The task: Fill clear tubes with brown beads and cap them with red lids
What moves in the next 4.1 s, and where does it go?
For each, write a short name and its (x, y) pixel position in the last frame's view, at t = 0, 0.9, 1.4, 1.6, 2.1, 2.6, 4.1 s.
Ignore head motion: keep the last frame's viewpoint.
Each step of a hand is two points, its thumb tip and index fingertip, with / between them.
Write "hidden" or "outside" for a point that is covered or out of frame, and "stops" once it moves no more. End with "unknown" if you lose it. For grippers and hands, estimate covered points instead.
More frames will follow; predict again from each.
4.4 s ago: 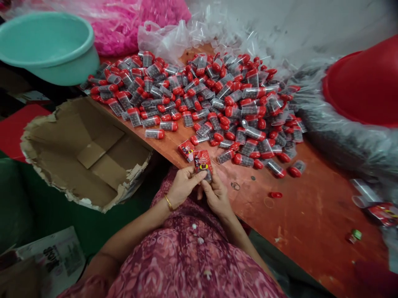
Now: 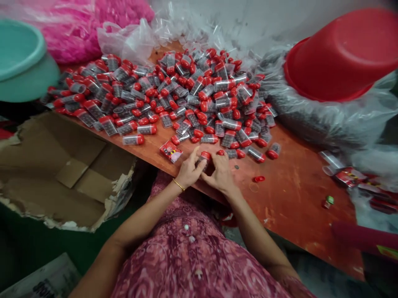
clear bead tube with red lid: (204, 161) (204, 160) (207, 159) (207, 159) (209, 161) (219, 168) (201, 163)
red printed label sleeve: hidden (171, 153) (181, 152) (179, 159) (183, 157) (188, 160) (186, 156)
left hand: (204, 163)/(202, 149) (173, 146)/(171, 147) (185, 152)/(181, 149) (187, 155)/(181, 159) (187, 148)/(182, 158) (190, 153)/(187, 159) (197, 161)/(194, 161)
right hand: (200, 169)/(206, 154) (191, 163)/(191, 158) (189, 153)/(186, 162) (195, 159)/(192, 167) (205, 165)/(211, 164) (217, 174)/(217, 167) (208, 167)/(202, 167)

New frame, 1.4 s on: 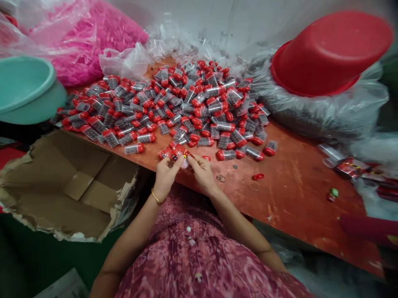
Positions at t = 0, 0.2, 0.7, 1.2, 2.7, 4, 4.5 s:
clear bead tube with red lid: (205, 161) (205, 161) (208, 163) (217, 169) (198, 165) hidden hidden
red printed label sleeve: (180, 156) (178, 163) (182, 161) (187, 164) (185, 159) hidden hidden
clear bead tube with red lid: (226, 155) (226, 155) (226, 155) (226, 155) (226, 155) (222, 158) (217, 160)
left hand: (183, 156)/(179, 153) (185, 159)/(180, 163) (185, 152)/(181, 162) (188, 156)/(186, 163) (194, 163)/(193, 164) unknown
right hand: (186, 156)/(185, 166) (193, 162)/(191, 170) (205, 167)/(210, 166) (215, 174)/(214, 168) (206, 168)/(201, 169) (227, 163)/(226, 154) (218, 163)/(220, 158)

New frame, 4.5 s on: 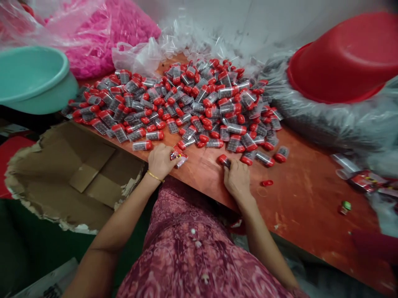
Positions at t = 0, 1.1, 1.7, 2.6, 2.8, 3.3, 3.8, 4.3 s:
clear bead tube with red lid: (226, 162) (217, 154) (214, 173) (209, 183) (211, 182) (209, 176) (202, 171) (193, 164)
red printed label sleeve: (178, 156) (193, 153) (191, 160) (193, 163) (195, 165) (198, 166) (192, 162) (189, 159)
left hand: (180, 157)/(173, 153) (194, 155)/(189, 158) (191, 152)/(188, 158) (193, 157)/(190, 162) (194, 160)/(192, 164) (202, 166)/(197, 165) (203, 168)/(197, 166) (201, 166)/(200, 167)
right hand: (226, 166)/(228, 160) (200, 157)/(205, 156) (211, 180)/(206, 166) (215, 180)/(203, 180) (216, 174)/(209, 184) (215, 173)/(206, 175) (208, 171)/(204, 174) (203, 171)/(199, 173)

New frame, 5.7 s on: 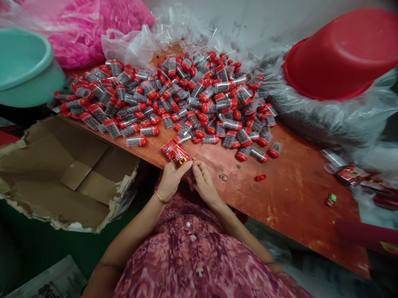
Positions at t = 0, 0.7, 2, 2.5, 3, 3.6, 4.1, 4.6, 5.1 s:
clear bead tube with red lid: (183, 161) (187, 163) hidden (105, 202) stops
red printed label sleeve: (179, 156) (185, 158) hidden (104, 202) stops
clear bead tube with red lid: (244, 153) (244, 153) (236, 154) (219, 159) (201, 148) (212, 144) (213, 166) (213, 171) (209, 171)
red printed label sleeve: hidden hidden (172, 151) (175, 152) (177, 147) (188, 151) (186, 153) (185, 155) (188, 160)
left hand: (191, 161)/(192, 162) (194, 166)/(193, 170) unknown
right hand: (194, 166)/(191, 169) (190, 177)/(192, 187) (239, 156)/(236, 150) (219, 161)/(217, 160) (191, 151)/(197, 150) (201, 147)/(205, 146) (218, 166)/(214, 165) (215, 167)/(212, 170) (208, 167)/(208, 171)

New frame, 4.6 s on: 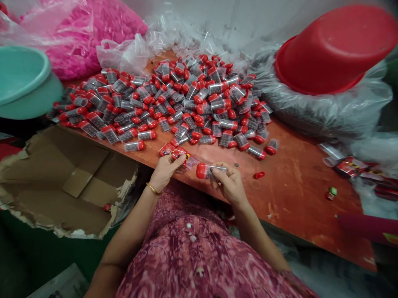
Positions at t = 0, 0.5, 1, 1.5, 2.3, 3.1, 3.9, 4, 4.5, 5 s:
clear bead tube with red lid: (209, 171) (206, 171) (200, 163) (186, 163) (172, 165) hidden hidden hidden hidden hidden
red printed label sleeve: (183, 157) (186, 162) (185, 157) (180, 156) (173, 161) hidden hidden hidden hidden hidden
clear bead tube with red lid: hidden hidden hidden hidden hidden (231, 148) (209, 161) (209, 163) (197, 155) hidden
red printed label sleeve: hidden hidden hidden hidden hidden (171, 154) (173, 155) (172, 155) (179, 151) (175, 159)
left hand: (189, 156)/(186, 161) (192, 161)/(189, 164) (197, 163)/(193, 168) (186, 160)/(187, 165) (178, 162)/(183, 163) (121, 170)/(120, 173) (170, 150)/(168, 150) (170, 149)/(168, 149) (177, 153)/(171, 146) (178, 156)/(176, 162)
right hand: (212, 168)/(210, 170) (205, 168)/(206, 172) (203, 165)/(201, 165) (196, 167)/(192, 171) (177, 172)/(179, 175) (227, 151)/(232, 147) (200, 165)/(203, 163) (197, 165)/(200, 163) (182, 156)/(186, 161) unknown

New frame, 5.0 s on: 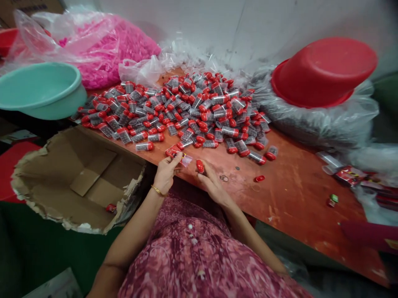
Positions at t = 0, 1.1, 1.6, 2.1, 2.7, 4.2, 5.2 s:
clear bead tube with red lid: hidden (210, 168) (207, 175) (207, 171) (203, 167) (204, 173) (218, 162)
red printed label sleeve: (182, 157) (190, 158) (191, 161) (195, 163) (195, 159) (188, 160) (193, 160)
left hand: (185, 153)/(182, 159) (194, 151)/(190, 159) (198, 155)/(195, 163) (199, 156)/(195, 164) (201, 163)/(197, 161) (192, 153)/(189, 161) (199, 154)/(195, 160)

